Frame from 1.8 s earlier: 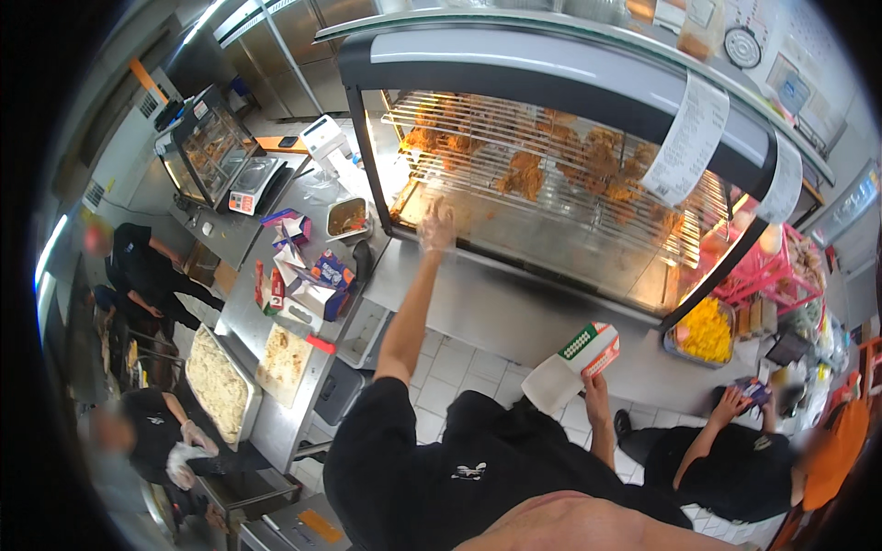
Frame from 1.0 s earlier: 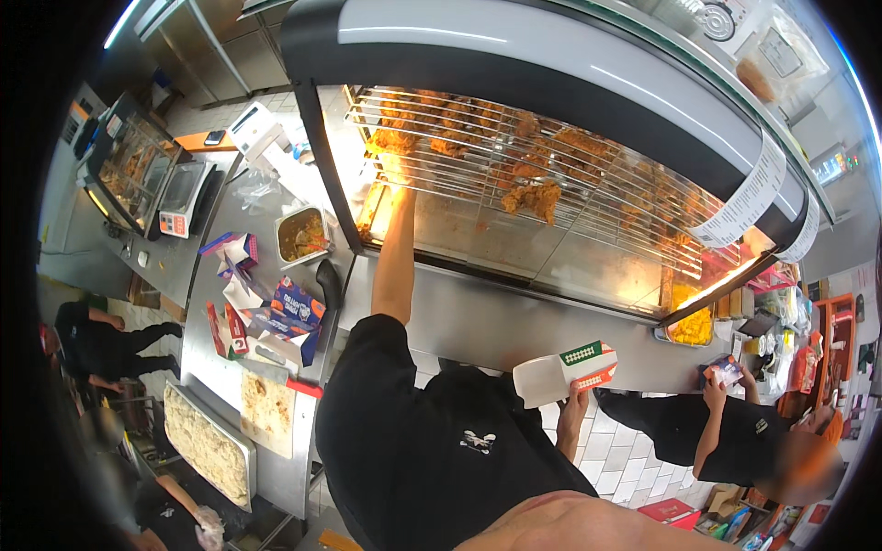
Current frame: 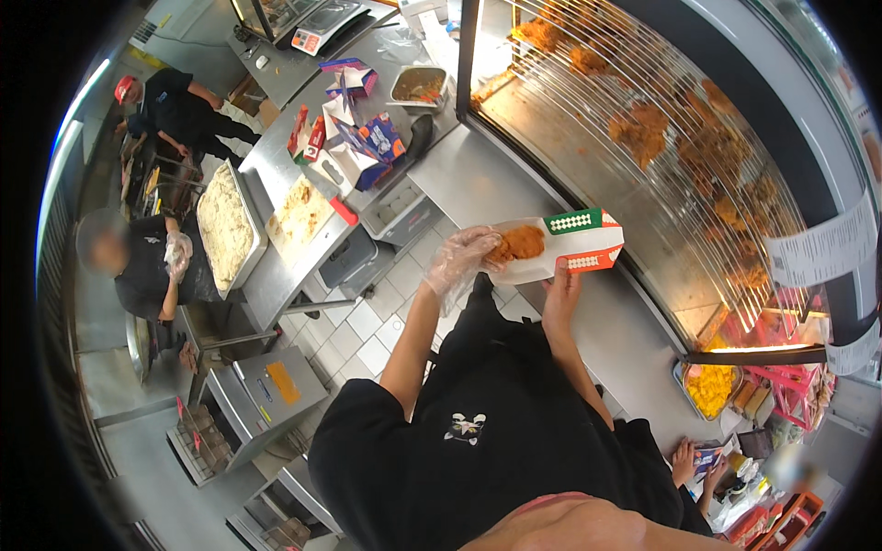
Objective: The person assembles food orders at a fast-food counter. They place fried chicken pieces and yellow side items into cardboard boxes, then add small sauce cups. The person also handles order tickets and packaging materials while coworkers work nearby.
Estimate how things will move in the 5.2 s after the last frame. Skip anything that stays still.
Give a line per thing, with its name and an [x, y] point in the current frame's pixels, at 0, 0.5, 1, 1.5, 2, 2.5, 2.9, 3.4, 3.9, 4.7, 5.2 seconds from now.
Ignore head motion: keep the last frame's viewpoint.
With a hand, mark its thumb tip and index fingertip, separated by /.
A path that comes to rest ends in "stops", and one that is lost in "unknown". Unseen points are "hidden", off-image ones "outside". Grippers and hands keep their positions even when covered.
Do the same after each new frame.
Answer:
small white, green and red box: [554, 245] [610, 310] [641, 377] [659, 396] [663, 401] [663, 401] [663, 401] [663, 401] [663, 401] hidden hidden
fried chicken drumstick: [517, 245] [592, 312] [624, 364] [647, 383] [655, 389] [655, 389] [655, 389] [655, 389] [655, 389] hidden hidden
left hand: [493, 238]/[500, 236] [589, 293]/[585, 274] [581, 303]/[581, 294] [590, 319]/[591, 308] [545, 248]/[551, 241] [474, 262]/[490, 239] [451, 268]/[445, 243] [357, 281]/[362, 287] [331, 285]/[343, 280] [397, 361]/[402, 364] [419, 330]/[426, 329]
right hand: [565, 262]/[559, 255] [618, 323]/[610, 314] [640, 391]/[635, 385] [655, 419]/[657, 427] [565, 342]/[584, 323] [515, 356]/[519, 354] [481, 354]/[490, 349] [381, 349]/[389, 344] [351, 349]/[358, 344] [472, 354]/[475, 355] [533, 346]/[539, 345]

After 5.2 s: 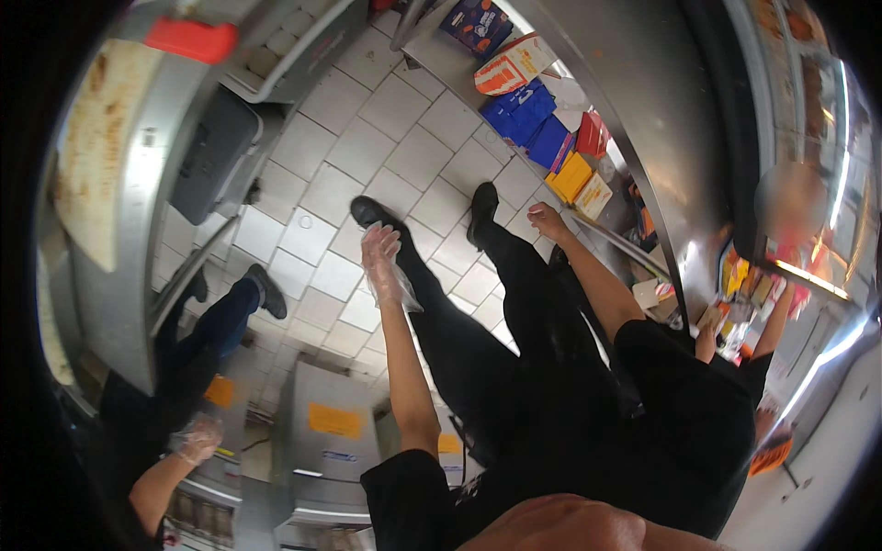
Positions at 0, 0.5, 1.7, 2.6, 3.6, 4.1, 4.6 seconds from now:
large orange and green meal box: hidden [581, 181] [406, 243] [378, 235] [418, 265] [437, 257] [434, 236]
left hand: [373, 238]/[378, 229] [456, 237]/[456, 231] [423, 266]/[419, 267] [367, 304]/[367, 279] [348, 329]/[331, 323] [360, 327]/[342, 325] [358, 319]/[349, 320]
right hand: [528, 215]/[530, 211] [573, 184]/[590, 192] [460, 298]/[438, 290] [457, 232]/[427, 219] [258, 113]/[258, 110] [210, 160]/[207, 152] [217, 170]/[211, 166]

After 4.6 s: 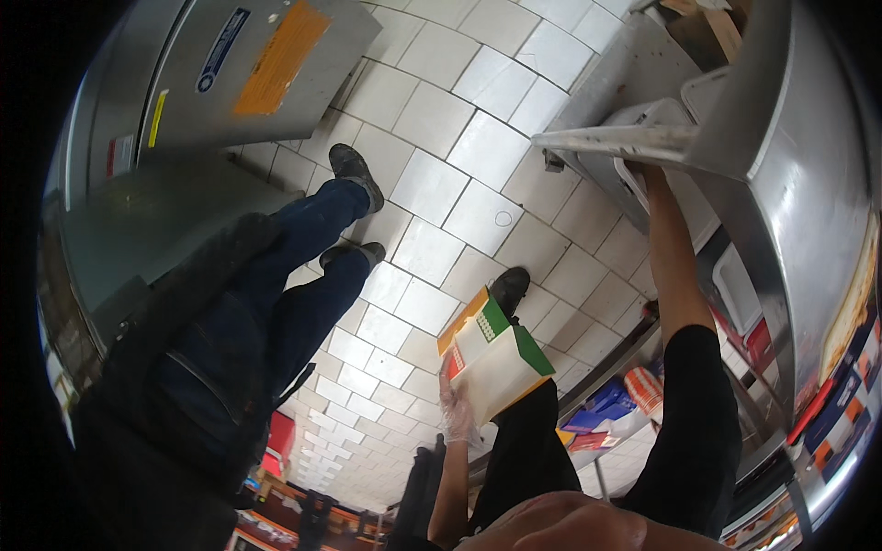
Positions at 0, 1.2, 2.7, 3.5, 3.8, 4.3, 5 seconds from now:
large orange and green meal box: [493, 357] [682, 537] [624, 536] [623, 537] [627, 546] stops
paper-wrapped rice portion: hidden [657, 549] [626, 528] [625, 529] [628, 539] stops
left hand: [469, 377]/[451, 352] [675, 510]/[686, 495] [716, 545]/[716, 533] [730, 542]/[728, 546] [733, 546]/[733, 548] outside outside
right hand: [617, 139]/[619, 128] [645, 526]/[663, 515] [612, 515]/[616, 509] [611, 517]/[613, 512] [613, 528]/[614, 523] [593, 531]/[590, 535] [594, 536]/[588, 531]

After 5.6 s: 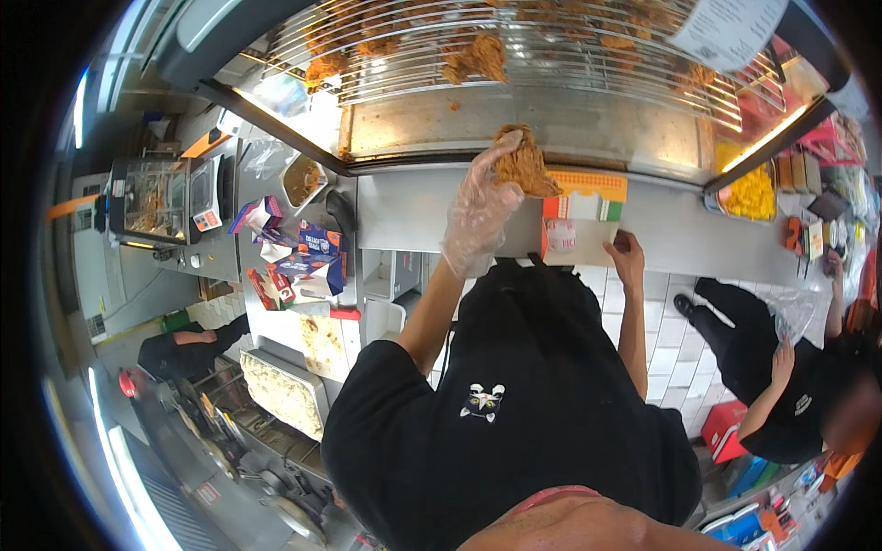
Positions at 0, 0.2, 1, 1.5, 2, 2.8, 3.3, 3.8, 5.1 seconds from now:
large fried chicken piece: [525, 163] [415, 101] hidden hidden hidden hidden hidden hidden hidden
fried chicken piece: hidden hidden hidden [376, 155] [592, 237] [590, 253] [580, 262] [584, 246] [584, 246]
golden fried chicken piece: [325, 67] [325, 67] [325, 67] [325, 67] [325, 67] [325, 67] [325, 67] [329, 69] [606, 244]
left hand: [520, 190]/[504, 141] [454, 114]/[417, 88] [375, 57]/[368, 41] [356, 160]/[403, 138] [581, 250]/[594, 216] [602, 249]/[611, 235] [592, 263]/[596, 251] [350, 69]/[340, 46] [617, 255]/[601, 228]
right hand: [605, 243]/[616, 232] [605, 241]/[617, 232] [604, 240]/[618, 231] [607, 240]/[618, 232] [618, 238]/[620, 232] [620, 236]/[620, 226] [623, 235]/[626, 228] [623, 236]/[625, 228] [614, 252]/[608, 235]

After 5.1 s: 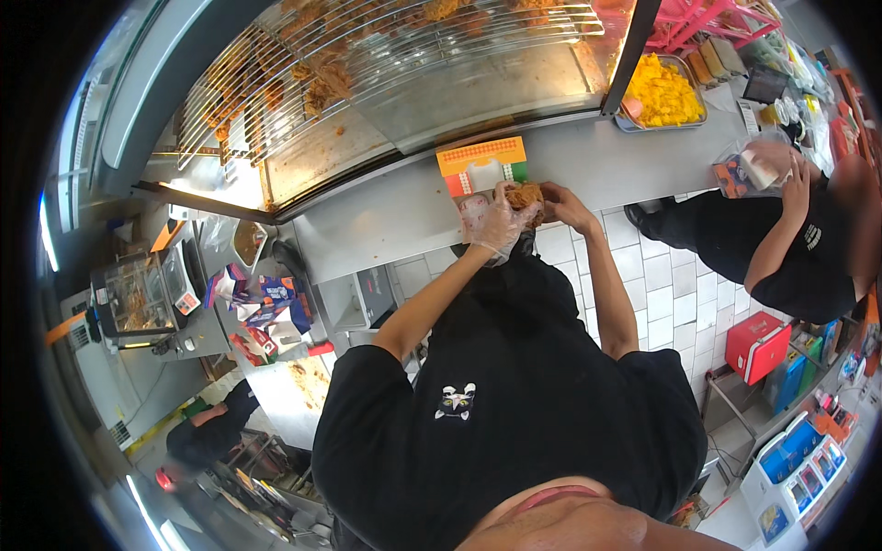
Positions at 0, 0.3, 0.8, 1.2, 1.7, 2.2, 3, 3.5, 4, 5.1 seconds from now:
large orange and green meal box: [489, 183] [485, 181] [482, 183] [481, 182] [482, 179] [481, 181] [485, 186] [508, 190] [534, 166] [575, 148]
paper-wrapped rice portion: [473, 209] [473, 209] [473, 209] [473, 209] [473, 209] [473, 209] [473, 209] [484, 204] [512, 181] [546, 165]
fried chicken piece: [492, 207] [492, 207] [492, 207] [492, 207] [492, 207] [492, 207] [492, 207] [510, 201] [537, 181] [572, 165]
golden fried chicken piece: [524, 198] [514, 200] [518, 203] [519, 208] [516, 203] [517, 203] [515, 205] [536, 199] [558, 183] [591, 163]
left hand: [537, 205]/[514, 185] [524, 209]/[505, 191] [511, 199]/[506, 186] [533, 190]/[522, 183] [513, 209]/[511, 181] [507, 206]/[513, 184] [439, 204]/[425, 191] [480, 218]/[470, 185] [501, 193]/[490, 161] [635, 143]/[624, 137]
right hand: [543, 205]/[533, 191] [539, 198]/[532, 187] [535, 200]/[531, 188] [534, 200]/[531, 188] [536, 201]/[532, 190] [536, 203]/[534, 190] [524, 189]/[526, 173] [545, 176]/[545, 170] [609, 145]/[610, 144] [623, 109]/[624, 106]

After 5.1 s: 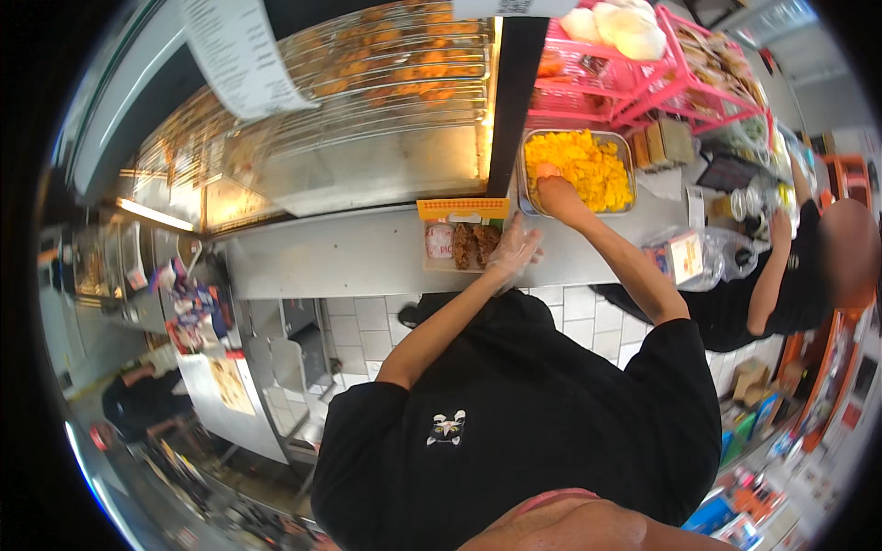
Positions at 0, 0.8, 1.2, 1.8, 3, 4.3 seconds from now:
left hand: [537, 230]/[532, 220] [535, 198]/[525, 183] [532, 189]/[533, 182] [532, 191]/[532, 180] [528, 187]/[532, 182] [561, 191]/[550, 177]
right hand: [541, 189]/[545, 185] [548, 189]/[548, 185] [553, 181]/[557, 176] [546, 191]/[549, 186] [545, 188]/[546, 183] [567, 181]/[567, 185]

